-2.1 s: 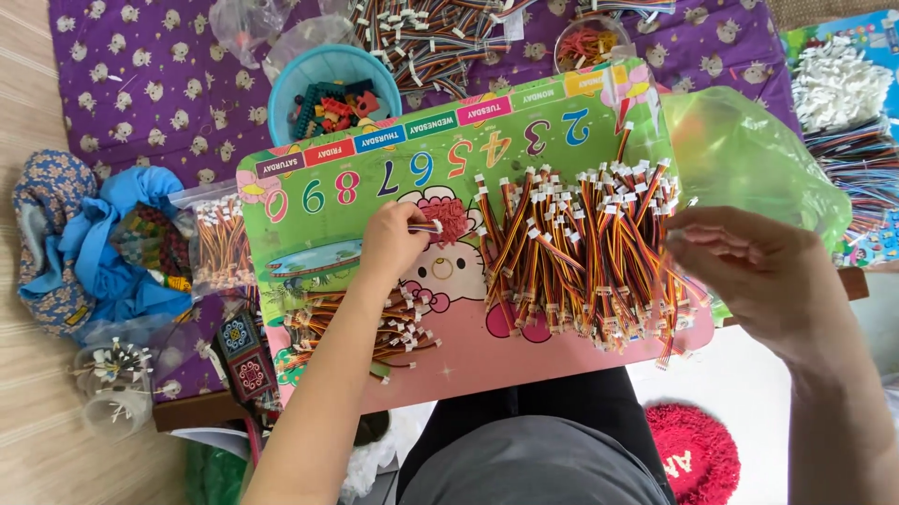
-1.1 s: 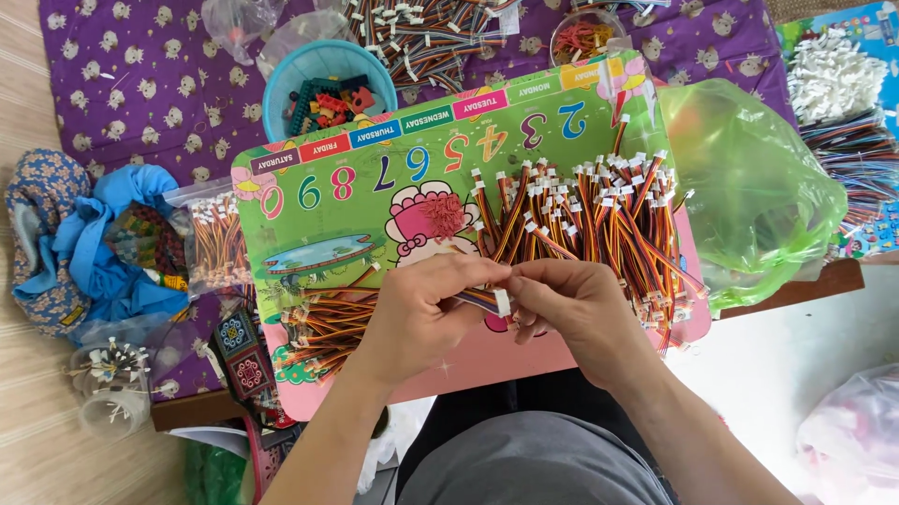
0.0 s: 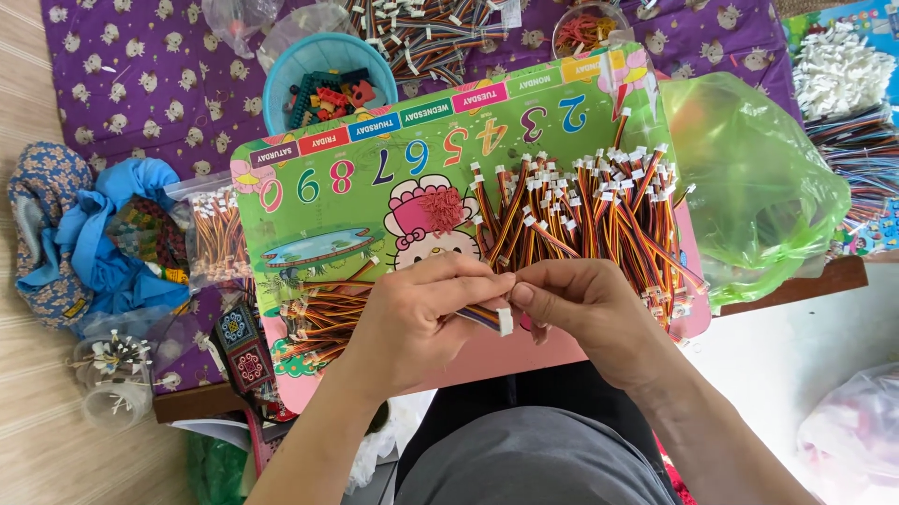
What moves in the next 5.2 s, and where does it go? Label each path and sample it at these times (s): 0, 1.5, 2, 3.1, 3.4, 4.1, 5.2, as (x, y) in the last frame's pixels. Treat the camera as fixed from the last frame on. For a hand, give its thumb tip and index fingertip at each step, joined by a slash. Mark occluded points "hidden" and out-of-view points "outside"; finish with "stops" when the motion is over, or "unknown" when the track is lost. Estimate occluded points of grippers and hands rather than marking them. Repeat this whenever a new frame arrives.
multicolored cable with wide white connector: (483, 317) (426, 238) (436, 250) (461, 287) (473, 294) (490, 299) (439, 241)
red-yellow-black connector cable: hidden (590, 266) (537, 291) (482, 273) (495, 271) (503, 287) hidden
left hand: (500, 303)/(510, 294) (421, 239)/(430, 231) (432, 256)/(425, 240) (489, 282)/(490, 263) (493, 278)/(502, 269) (497, 304)/(500, 278) (434, 248)/(428, 250)
right hand: (510, 288)/(498, 293) (595, 228)/(593, 223) (588, 236)/(582, 220) (504, 276)/(492, 271) (506, 276)/(501, 275) (506, 294)/(490, 279) (614, 183)/(599, 178)

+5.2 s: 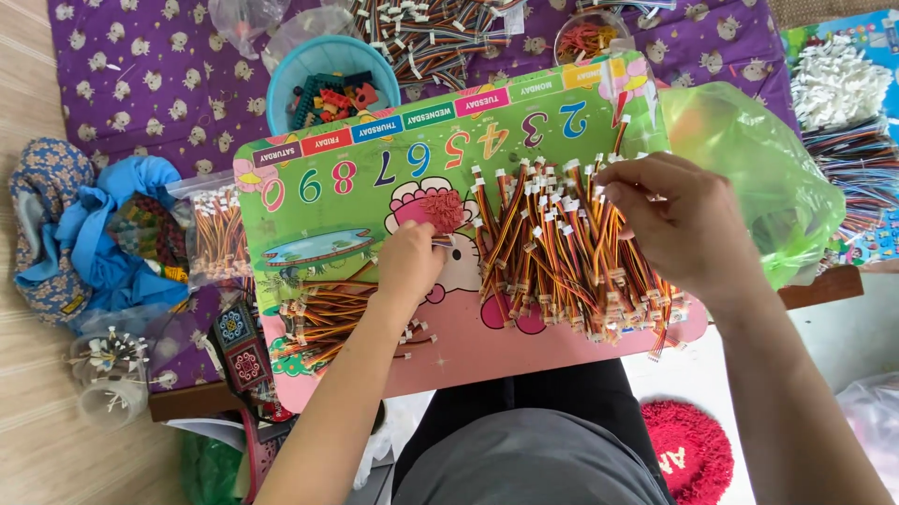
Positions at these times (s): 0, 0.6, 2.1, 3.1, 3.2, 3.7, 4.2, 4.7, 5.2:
multicolored cable with wide white connector: (440, 243) (447, 249) (480, 288) (395, 259) (421, 240) (442, 241) (417, 222) (433, 235) (450, 238)
red-yellow-black connector cable: (607, 231) (493, 262) (499, 274) hidden hidden hidden hidden hidden hidden
red-yellow-black connector cable: hidden hidden hidden (611, 208) (613, 209) (653, 223) (546, 255) (498, 286) (445, 310)
left hand: (435, 250)/(429, 251) (466, 264)/(470, 224) (519, 324)/(519, 265) (405, 266)/(406, 254) (434, 245)/(432, 236) (433, 248)/(433, 225) (425, 230)/(425, 225) (432, 242)/(426, 234) (475, 244)/(468, 216)
right hand: (614, 187)/(599, 182) (525, 259)/(517, 249) (520, 272)/(509, 263) (592, 201)/(606, 200) (591, 204)/(609, 200) (716, 181)/(696, 172) (564, 235)/(552, 234) (527, 254)/(517, 256) (485, 251)/(473, 261)

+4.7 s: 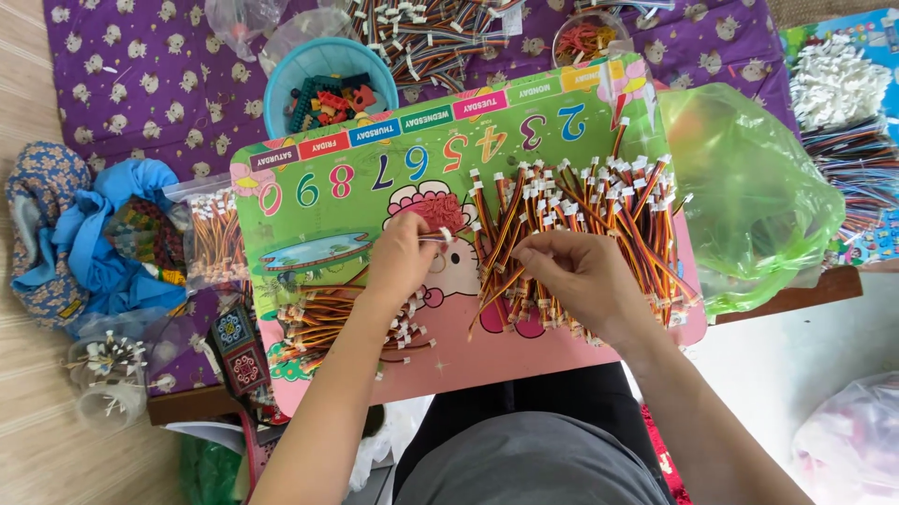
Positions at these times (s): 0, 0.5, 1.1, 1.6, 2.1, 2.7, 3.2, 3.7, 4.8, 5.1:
multicolored cable with wide white connector: (433, 237) (450, 243) (471, 278) (473, 295) (474, 306) (480, 298) (428, 304) (376, 255) (427, 232) (414, 228)
red-yellow-black connector cable: (499, 290) (445, 314) (464, 346) (497, 267) (497, 272) (503, 279) hidden hidden hidden hidden
red-yellow-black connector cable: hidden hidden hidden hidden hidden hidden hidden hidden (588, 238) (562, 218)
left hand: (432, 244)/(426, 236) (475, 248)/(468, 220) (487, 280)/(495, 254) (491, 290)/(500, 267) (489, 292)/(494, 276) (490, 303)/(498, 273) (455, 316)/(462, 301) (389, 259)/(388, 249) (418, 242)/(425, 232) (424, 236)/(431, 223)
right hand: (527, 258)/(517, 259) (485, 255)/(473, 265) (506, 264)/(495, 267) (505, 285)/(503, 255) (512, 280)/(499, 276) (510, 286)/(498, 276) (499, 297)/(486, 290) (537, 206)/(543, 204) (605, 195)/(607, 195) (614, 184)/(612, 186)

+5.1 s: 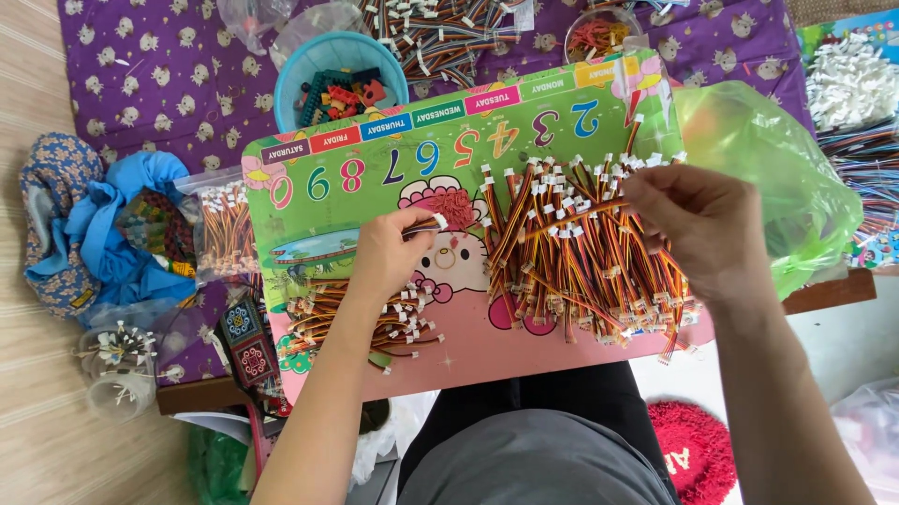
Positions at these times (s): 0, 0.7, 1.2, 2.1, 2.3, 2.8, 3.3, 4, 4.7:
multicolored cable with wide white connector: (423, 226) (501, 287) (492, 293) (382, 232) (434, 242) (451, 242) (424, 229) (505, 293) (500, 281)
red-yellow-black connector cable: (573, 217) (445, 253) (509, 277) hidden hidden hidden hidden hidden hidden
red-yellow-black connector cable: hidden hidden hidden hidden hidden hidden hidden (568, 310) (541, 304)
red-yellow-black connector cable: hidden hidden hidden hidden hidden hidden hidden (620, 337) (616, 370)
left hand: (433, 233)/(439, 221) (514, 267)/(529, 254) (518, 289)/(524, 257) (395, 236)/(404, 243) (436, 243)/(441, 237) (449, 247)/(448, 237) (436, 241)/(437, 230) (528, 308)/(537, 287) (520, 301)/(525, 278)
right hand: (627, 183)/(624, 186) (526, 262)/(528, 233) (524, 270)/(510, 266) (672, 224)/(676, 238) (644, 279)/(651, 275) (596, 325)/(606, 308) (601, 317)/(602, 311) (588, 320)/(596, 322) (584, 318)/(576, 305)

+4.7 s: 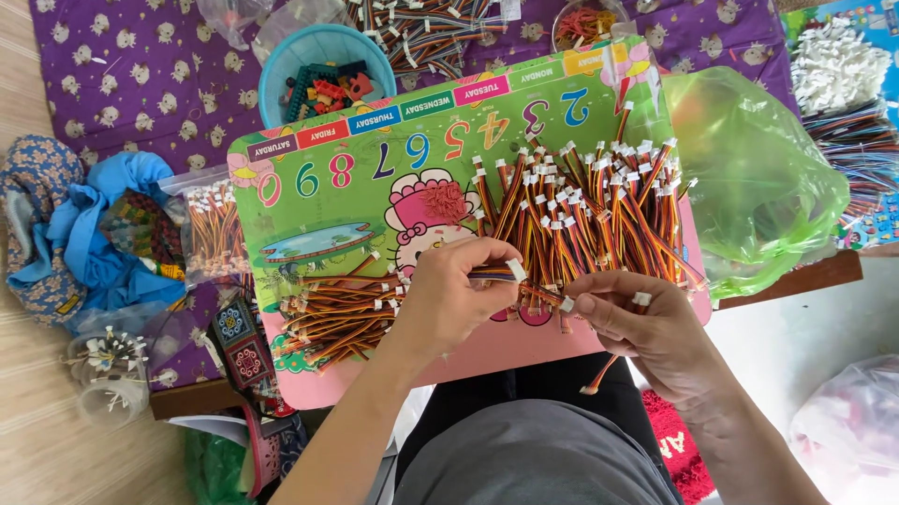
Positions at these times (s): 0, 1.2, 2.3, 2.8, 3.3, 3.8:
multicolored cable with wide white connector: (494, 272) (508, 307) (408, 240) (438, 228) (428, 226) (484, 288)
red-yellow-black connector cable: (612, 356) (593, 346) (623, 264) (645, 281) (672, 303) (600, 345)
red-yellow-black connector cable: hidden hidden hidden hidden (566, 274) (527, 271)
left hand: (516, 291)/(520, 268) (539, 301)/(547, 285) (436, 244)/(437, 248) (443, 238)/(439, 230) (455, 232)/(461, 215) (509, 279)/(528, 254)
right hand: (580, 306)/(571, 294) (555, 291)/(538, 290) (599, 220)/(619, 224) (554, 238)/(561, 234) (592, 245)/(582, 248) (533, 271)/(531, 262)

